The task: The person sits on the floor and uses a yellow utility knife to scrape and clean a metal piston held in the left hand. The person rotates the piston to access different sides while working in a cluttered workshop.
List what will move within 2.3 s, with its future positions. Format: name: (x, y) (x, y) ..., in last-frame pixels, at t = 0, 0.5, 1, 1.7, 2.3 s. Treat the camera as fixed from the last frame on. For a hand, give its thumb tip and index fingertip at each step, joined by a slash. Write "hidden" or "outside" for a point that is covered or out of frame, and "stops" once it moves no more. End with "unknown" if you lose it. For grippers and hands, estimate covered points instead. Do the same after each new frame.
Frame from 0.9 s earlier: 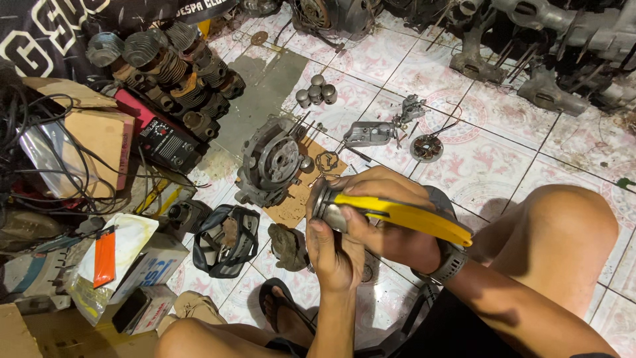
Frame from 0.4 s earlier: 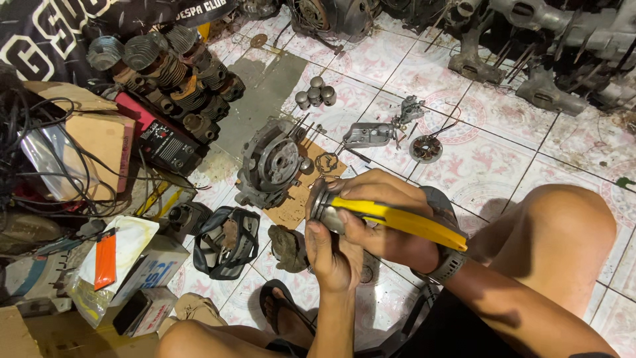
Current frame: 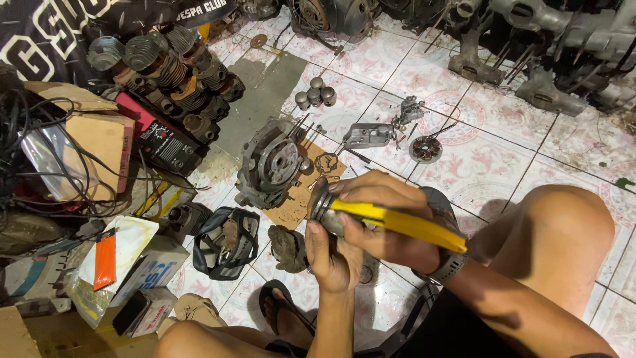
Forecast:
yellow utility knife: (399, 222) (409, 191) (403, 185) (391, 191) (392, 192)
metal piston: (330, 213) (328, 221) (300, 217) (296, 222) (295, 224)
left hand: (311, 220)/(313, 185) (318, 224)/(328, 184) (294, 221)/(279, 198) (286, 219)/(272, 187) (284, 222)/(269, 188)
right hand: (338, 213)/(341, 201) (351, 198)/(354, 184) (345, 205)/(345, 191) (338, 207)/(340, 193) (335, 209)/(338, 199)

